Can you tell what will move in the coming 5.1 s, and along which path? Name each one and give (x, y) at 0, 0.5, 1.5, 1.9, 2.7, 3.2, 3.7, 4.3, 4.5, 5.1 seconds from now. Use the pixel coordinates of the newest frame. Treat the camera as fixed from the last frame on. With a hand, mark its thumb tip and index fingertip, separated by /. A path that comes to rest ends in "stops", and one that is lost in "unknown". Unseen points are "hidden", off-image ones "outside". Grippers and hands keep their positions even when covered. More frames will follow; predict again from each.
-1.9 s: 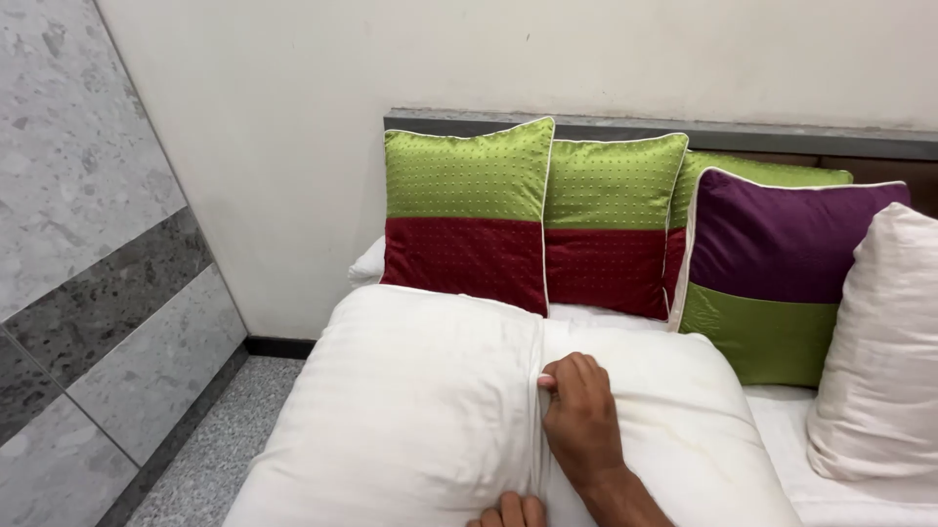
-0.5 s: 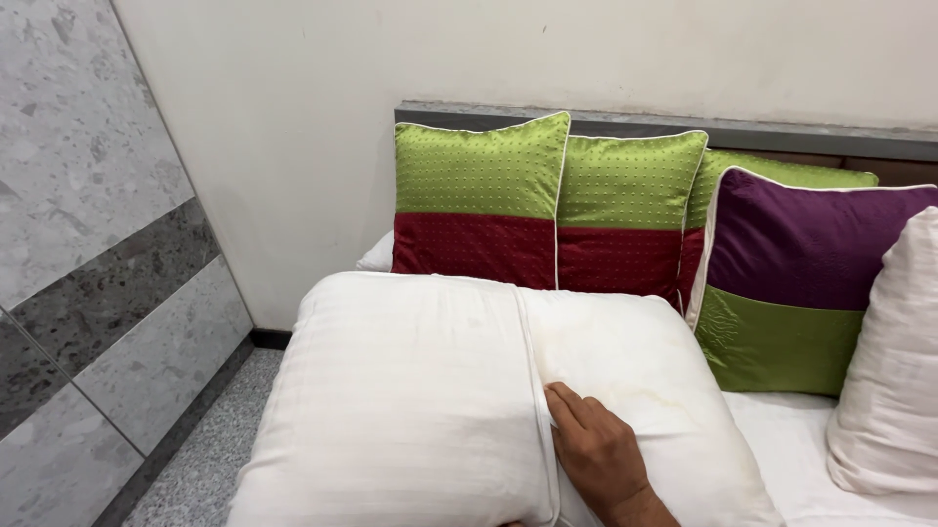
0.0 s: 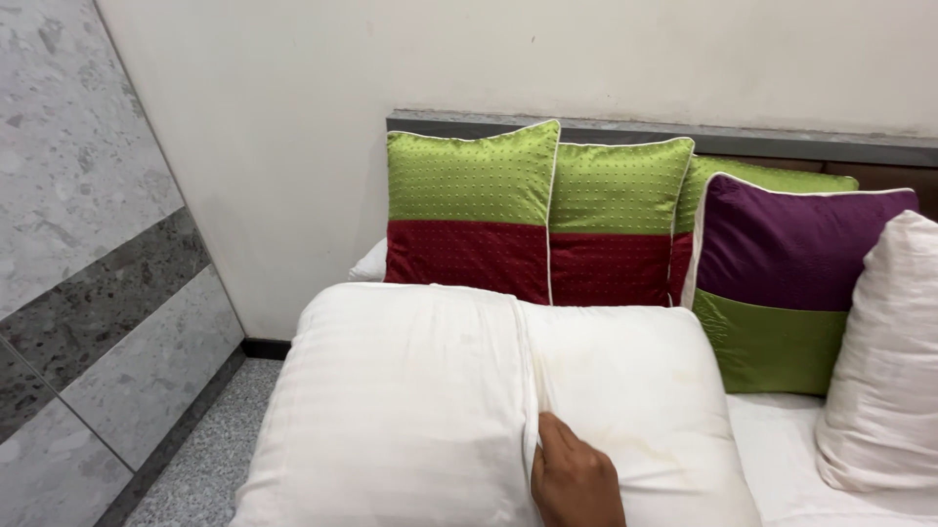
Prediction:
white pillow: (623, 410) (606, 403) (599, 377) (597, 393) (612, 417) (629, 434) (611, 449) (600, 498) (608, 516) outside
white striped pillowcase: (399, 410) (395, 395) (415, 369) (418, 385) (423, 407) (416, 417) (369, 429) (342, 492) stops
right hand: (544, 442)/(543, 411) (541, 387)/(546, 366) (557, 322)/(566, 312) (564, 329)/(577, 313) (579, 363)/(594, 325) (657, 337)/(649, 348) (645, 510)/outside outside outside outside/(534, 496)

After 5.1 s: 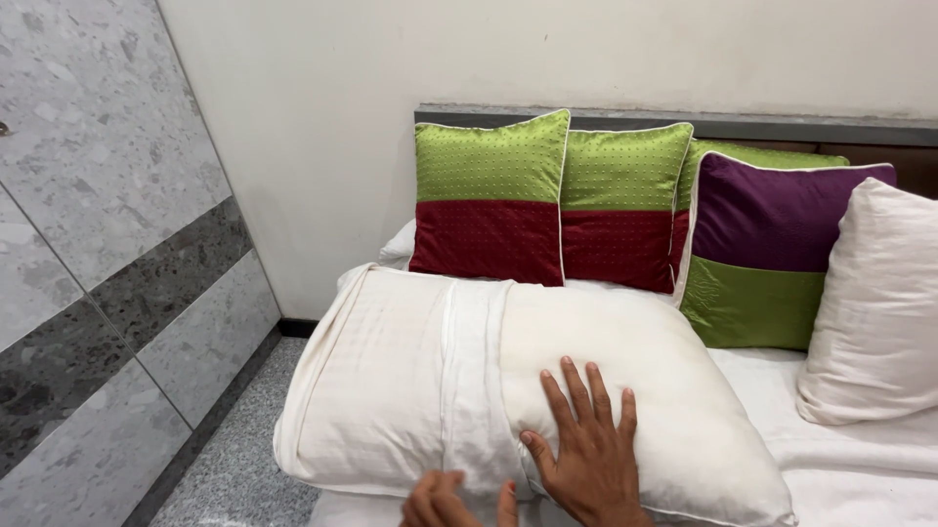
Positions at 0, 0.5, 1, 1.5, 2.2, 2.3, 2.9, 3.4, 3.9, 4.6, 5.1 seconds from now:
white pillow: (608, 395) (607, 390) (611, 387) (613, 382) (606, 376) (607, 373) (614, 379) (622, 389) (623, 386) (627, 378) (622, 361)
white striped pillowcase: (399, 384) (398, 384) (399, 386) (404, 374) (408, 373) (408, 374) (415, 370) (412, 382) (414, 372) (419, 372) (414, 366)
left hand: (503, 482)/(457, 470) (526, 469)/(514, 466) (535, 468)/(518, 455) (533, 406)/(521, 413) (515, 357)/(497, 355) (513, 358)/(503, 360) (540, 314)/(505, 308) (533, 329)/(523, 330) (550, 317)/(526, 320) (552, 315)/(544, 317) (539, 286)/(531, 284)
right hand: (524, 434)/(547, 376) (535, 417)/(543, 368) (538, 426)/(538, 373) (533, 425)/(533, 403) (531, 383)/(524, 338) (529, 381)/(523, 338) (542, 368)/(543, 332) (536, 372)/(537, 345) (548, 367)/(546, 362) (552, 354)/(554, 355) (565, 328)/(557, 311)

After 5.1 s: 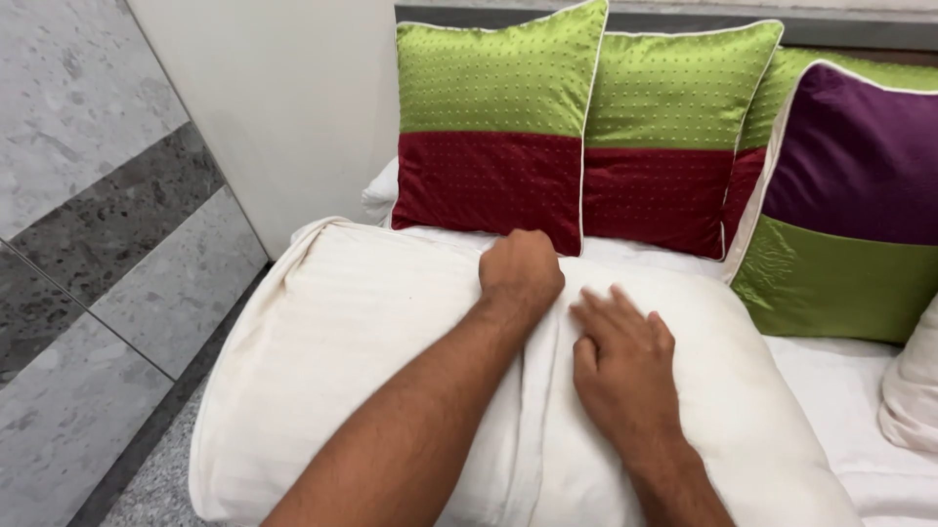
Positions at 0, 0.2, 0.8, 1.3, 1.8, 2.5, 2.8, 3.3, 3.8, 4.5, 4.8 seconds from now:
white pillow: (660, 395) (660, 398) (661, 397) (658, 389) (665, 401) (675, 406) (681, 412) (694, 433) (681, 441) (687, 429) (697, 432)
white striped pillowcase: (374, 373) (375, 375) (369, 377) (376, 373) (386, 381) (391, 377) (401, 380) (403, 397) (389, 387) stops
left hand: (547, 268)/(537, 264) (543, 268)/(539, 268) (559, 258)/(550, 258) (568, 248)/(560, 249) (573, 286)/(562, 273) (595, 315)/(585, 315) (575, 400)/(544, 384) (591, 472)/(585, 467) outside outside unknown
right hand: (579, 340)/(570, 309) (560, 347)/(558, 308) (553, 352)/(548, 326) (560, 348)/(556, 315) (571, 348)/(567, 320) (597, 351)/(589, 351) (593, 351)/(591, 341) (568, 426)/(577, 379) (559, 449)/(565, 386) (563, 422)/(558, 397) (584, 415)/(571, 393)

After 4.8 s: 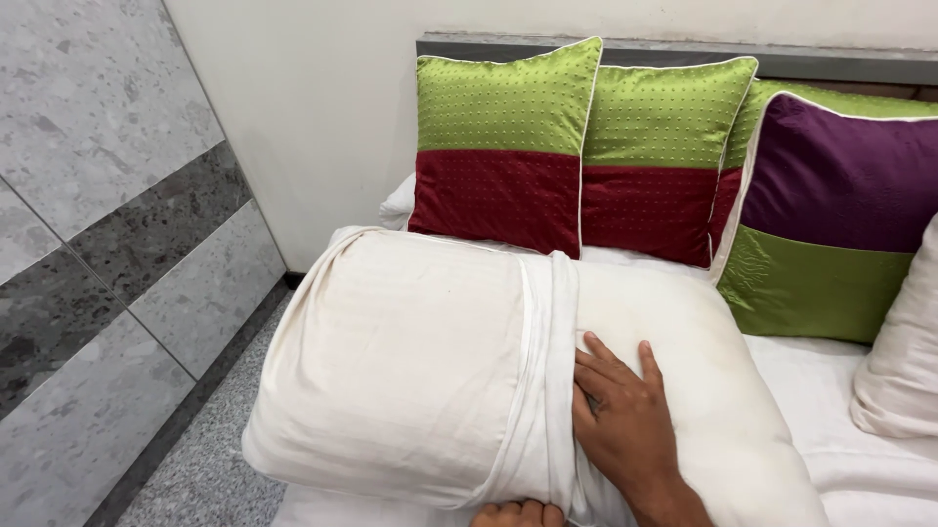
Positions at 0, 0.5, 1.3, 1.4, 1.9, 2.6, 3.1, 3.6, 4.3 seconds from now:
white pillow: (667, 395) (651, 391) (654, 379) (652, 375) (656, 347) (663, 346) (665, 354) (656, 365) (651, 371)
white striped pillowcase: (411, 365) (413, 364) (416, 353) (414, 350) (411, 345) (419, 339) (428, 339) (430, 345) (423, 348)
right hand: (575, 384)/(564, 367) (576, 357)/(573, 318) (602, 347)/(613, 311) (604, 343)/(616, 315) (580, 337)/(577, 296) (582, 343)/(573, 326) (589, 351)/(582, 310) (596, 369)/(592, 353) (569, 368)/(583, 324)

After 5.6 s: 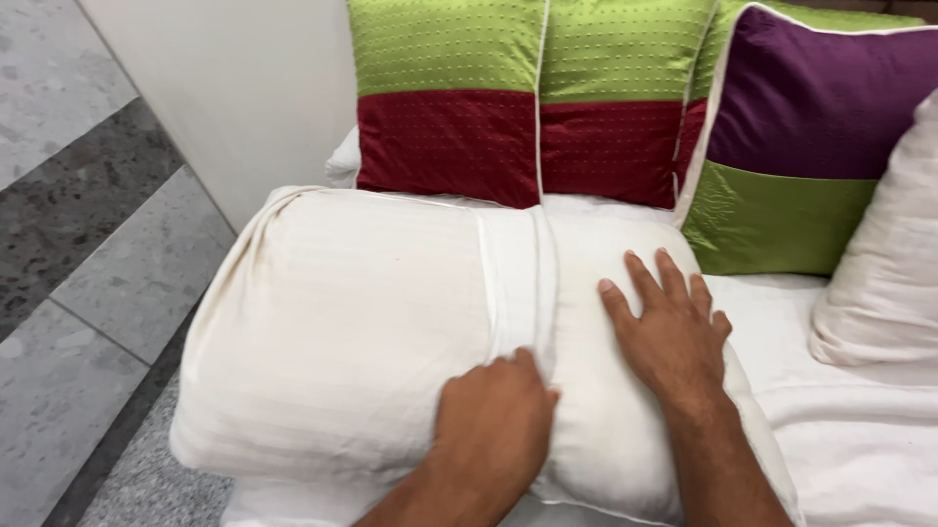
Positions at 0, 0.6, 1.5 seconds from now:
left hand: (557, 395)/(527, 388) (556, 450)/(556, 445) (524, 494)/(510, 498)
right hand: (606, 292)/(632, 259) (562, 311)/(576, 265) (571, 316)/(586, 270)

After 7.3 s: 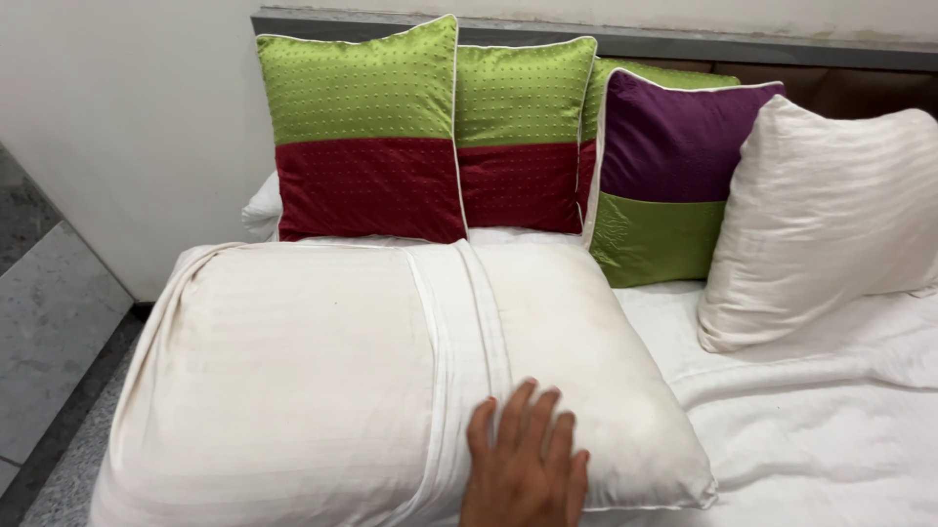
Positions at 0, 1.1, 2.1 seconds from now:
white pillow: (564, 373) (577, 351) (557, 326)
white striped pillowcase: (308, 388) (330, 363) (329, 352)
left hand: (585, 462)/(566, 417) (519, 327)/(480, 315) (481, 273)/(470, 276)

